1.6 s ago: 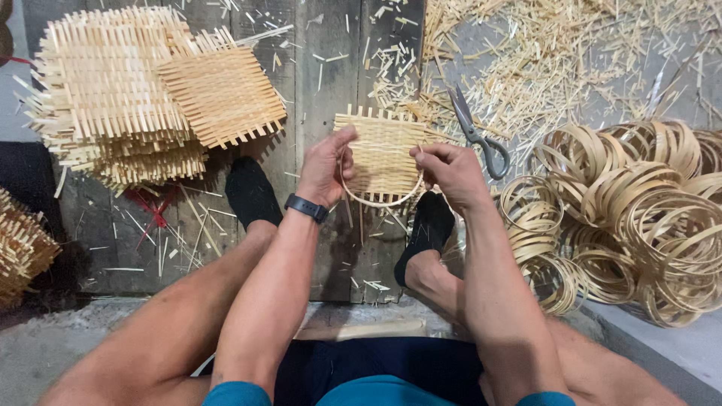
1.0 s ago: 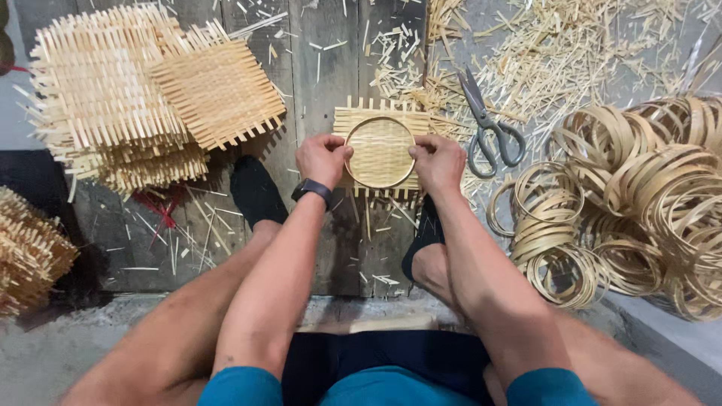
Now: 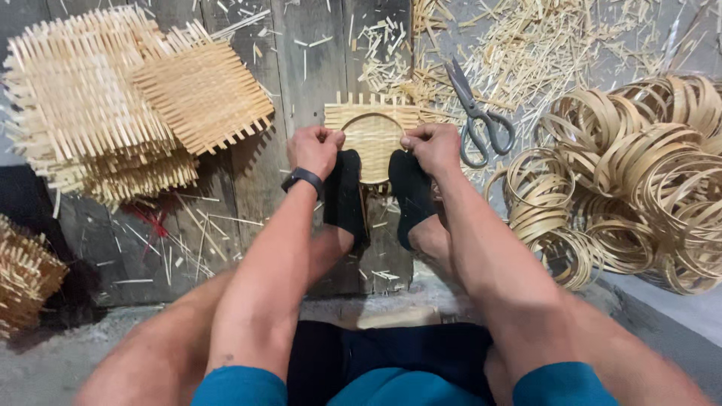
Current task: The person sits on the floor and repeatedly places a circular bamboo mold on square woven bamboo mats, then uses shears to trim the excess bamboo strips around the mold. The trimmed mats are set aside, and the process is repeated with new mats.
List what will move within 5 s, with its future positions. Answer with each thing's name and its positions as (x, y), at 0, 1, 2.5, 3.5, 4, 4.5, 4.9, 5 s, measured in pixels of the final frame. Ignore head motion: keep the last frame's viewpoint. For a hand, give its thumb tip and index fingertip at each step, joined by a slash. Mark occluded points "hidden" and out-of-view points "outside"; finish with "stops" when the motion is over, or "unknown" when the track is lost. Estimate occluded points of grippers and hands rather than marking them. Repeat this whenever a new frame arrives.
woven bamboo mat: (372, 141) (384, 138) (396, 148) (403, 117) (393, 119) (392, 122) stops
thin bamboo ring: (372, 148) (382, 148) (392, 149) (397, 123) (387, 126) stops
round wooden mold with handle: hidden hidden (393, 150) (396, 125) (388, 127) stops
large gray metal shears: (474, 112) (474, 112) (474, 112) (476, 126) (435, 158) (453, 147) (436, 155) (442, 152)
left hand: (338, 136)/(333, 138) (375, 110)/(374, 108) (384, 132)/(384, 114) (391, 143)/(409, 102) (398, 149)/(385, 109) (392, 153)/(391, 109) (381, 161)/(404, 122) (381, 161)/(402, 123)
right hand: (405, 139)/(410, 134) (400, 127)/(404, 128) (582, 101)/(597, 93) (469, 163)/(481, 151) (426, 180)/(434, 192) (438, 174)/(446, 184) (434, 182)/(440, 188) (437, 181)/(445, 191)

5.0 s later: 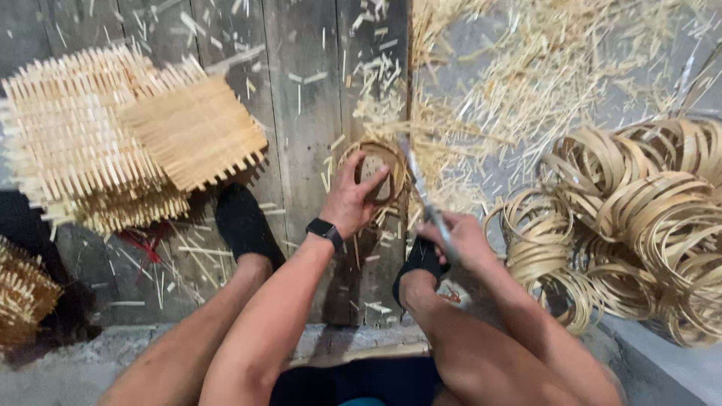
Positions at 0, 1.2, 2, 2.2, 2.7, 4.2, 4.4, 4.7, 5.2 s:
large gray metal shears: (425, 201) (448, 172) (442, 171) (439, 167) (443, 170) stops
left hand: (366, 203)/(386, 168) (397, 187)/(381, 150) (374, 194)/(393, 170) (372, 197)/(396, 175) (388, 202)/(391, 170) (388, 197)/(392, 158) (379, 197)/(397, 161) (396, 204)/(393, 166) (386, 205)/(403, 181)
right hand: (421, 227)/(430, 236) (458, 189)/(477, 179) (457, 188)/(475, 172) (459, 183)/(472, 169) (461, 181)/(473, 169) (466, 184)/(475, 176) (455, 188)/(477, 173) (464, 182)/(474, 170) (460, 183)/(474, 177)

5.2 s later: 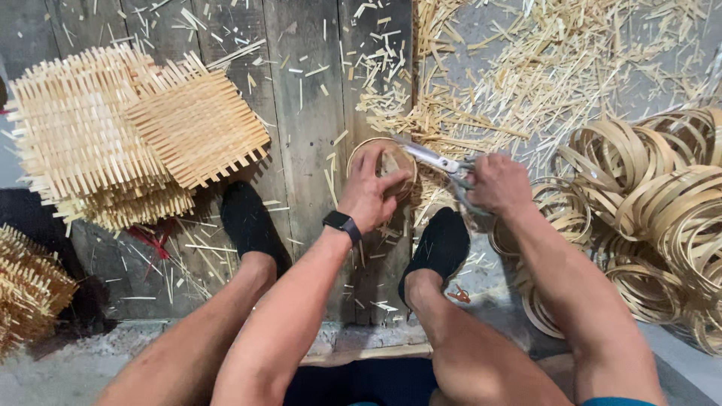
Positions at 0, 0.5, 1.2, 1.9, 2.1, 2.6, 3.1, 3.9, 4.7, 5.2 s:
woven bamboo mat: (381, 170) (381, 170) (390, 196) (381, 184) (380, 179) (388, 183) (370, 178) hidden hidden hidden
thin bamboo ring: (381, 170) (381, 170) (390, 194) (381, 184) (380, 179) (388, 183) (370, 178) hidden hidden hidden
round wooden mold with handle: (384, 170) (383, 171) (392, 204) (382, 184) (381, 179) (393, 190) (429, 185) (413, 182) (370, 172) (370, 172)
large gray metal shears: (449, 166) (466, 153) (480, 134) stops
woven bamboo mat: (199, 125) (199, 125) (199, 125) (199, 125) (199, 125) (199, 125) (199, 125) (199, 125) (214, 114) (247, 105)
left hand: (390, 199)/(408, 174) (392, 200)/(402, 172) (388, 165)/(387, 158) (362, 196)/(368, 195) (361, 188)/(365, 190) (377, 168)/(379, 157) (322, 148)/(332, 156) (381, 165)/(390, 186) (255, 141)/(251, 134) (273, 147)/(255, 133)
right hand: (470, 176)/(485, 170) (466, 174)/(485, 171) (416, 181)/(417, 179) (411, 195)/(411, 199) (408, 185)/(407, 192) (383, 197)/(395, 188) (444, 194)/(430, 180) (442, 188)/(424, 171) (415, 190)/(407, 188) (418, 189)/(409, 190)

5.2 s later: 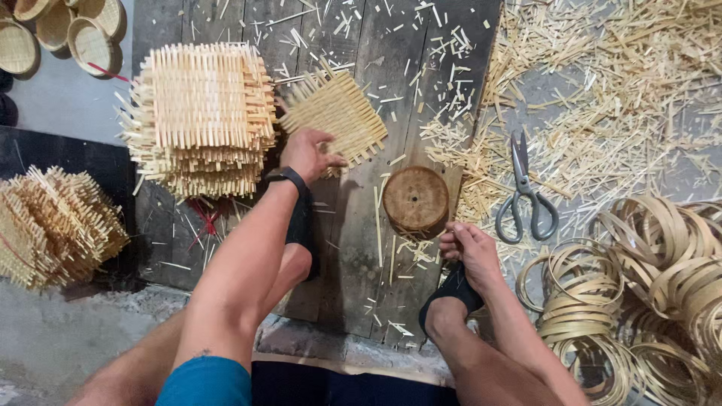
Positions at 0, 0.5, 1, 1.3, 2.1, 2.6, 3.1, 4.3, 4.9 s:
woven bamboo mat: (333, 117) (337, 119) (333, 81) (343, 70) (422, 194) (430, 203) stops
woven bamboo mat: hidden hidden hidden (387, 82) (373, 85) stops
thin bamboo ring: hidden hidden hidden hidden hidden hidden (546, 250) (431, 198) (425, 216)
left hand: (340, 158)/(328, 143) (319, 148)/(309, 144) (300, 92)/(279, 77) (326, 103)/(295, 73) (387, 195)/(383, 188) (361, 178)/(343, 161) (481, 232)/(500, 231) (391, 157)/(398, 180) (396, 168)/(387, 187)
right hand: (458, 225)/(449, 226) (459, 233)/(449, 233) (465, 230)/(454, 229) (474, 226)/(463, 226) (446, 212)/(454, 202) (550, 284)/(576, 275) (574, 292)/(578, 277) (513, 191)/(477, 200) (478, 195)/(458, 210)

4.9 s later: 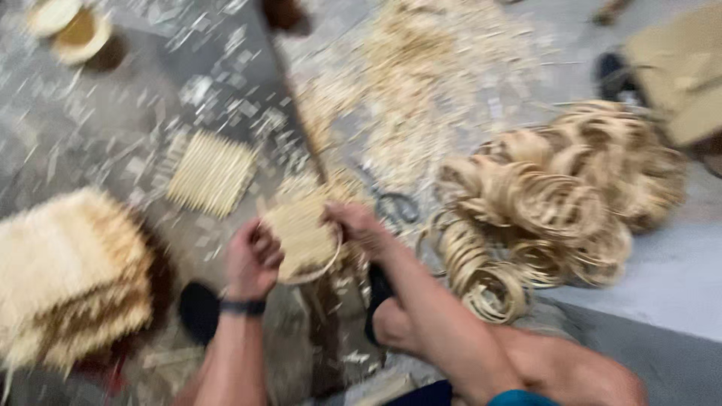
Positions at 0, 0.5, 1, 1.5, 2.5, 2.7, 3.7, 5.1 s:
woven bamboo mat: (298, 231) (298, 231) (298, 231) (298, 231) (313, 228) (312, 228) (311, 228) (316, 205)
thin bamboo ring: (300, 242) (311, 236) (310, 235) (313, 240) (316, 240) (317, 240) (316, 240) (317, 214)
left hand: (257, 218)/(256, 236) (281, 242)/(276, 235) (281, 243)/(274, 239) (282, 241)/(277, 237) (304, 208)/(304, 206) (303, 210)/(304, 210) (307, 207)/(305, 210) (330, 230)/(328, 203)
right hand: (327, 205)/(323, 225) (335, 222)/(338, 214) (333, 222)/(338, 217) (337, 228)/(341, 222) (323, 266)/(323, 280) (320, 269)/(321, 281) (332, 219)/(336, 221) (403, 230)/(404, 223)

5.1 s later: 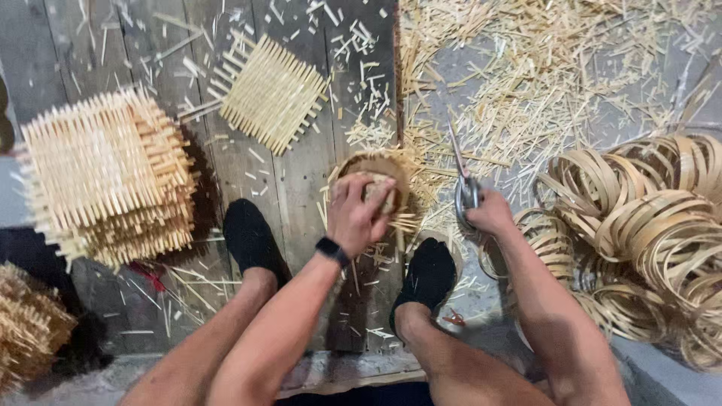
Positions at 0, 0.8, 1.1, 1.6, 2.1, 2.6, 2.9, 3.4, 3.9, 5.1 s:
round wooden mold with handle: (372, 186) (373, 200) (371, 200) (368, 205) (367, 200) (369, 204) (370, 203) (369, 205) (376, 208) (375, 209)
large gray metal shears: (464, 178) (436, 192) (431, 190) (429, 195) (427, 190) (426, 193) stops
woven bamboo mat: (371, 189) (372, 201) (368, 200) (365, 205) (366, 200) (368, 204) (368, 202) (366, 204) (374, 206) (374, 209)
thin bamboo ring: (371, 187) (371, 200) (369, 200) (366, 205) (366, 200) (368, 204) (369, 203) (366, 204) (374, 206) (374, 209)
left hand: (382, 209)/(387, 180) (373, 225)/(371, 180) (359, 224)/(376, 185) (363, 224)/(379, 187) (378, 225)/(379, 190) (387, 229)/(392, 201) (386, 232)/(390, 209) (379, 226)/(367, 189) (369, 234)/(387, 202) (373, 240)/(390, 223)
right hand: (468, 216)/(472, 206) (454, 203)/(461, 193) (456, 198)/(464, 190) (445, 203)/(456, 192) (442, 202)/(456, 193) (439, 205)/(453, 193) (447, 206)/(457, 195) (445, 203)/(459, 193) (440, 206)/(461, 194) (445, 209)/(463, 195)

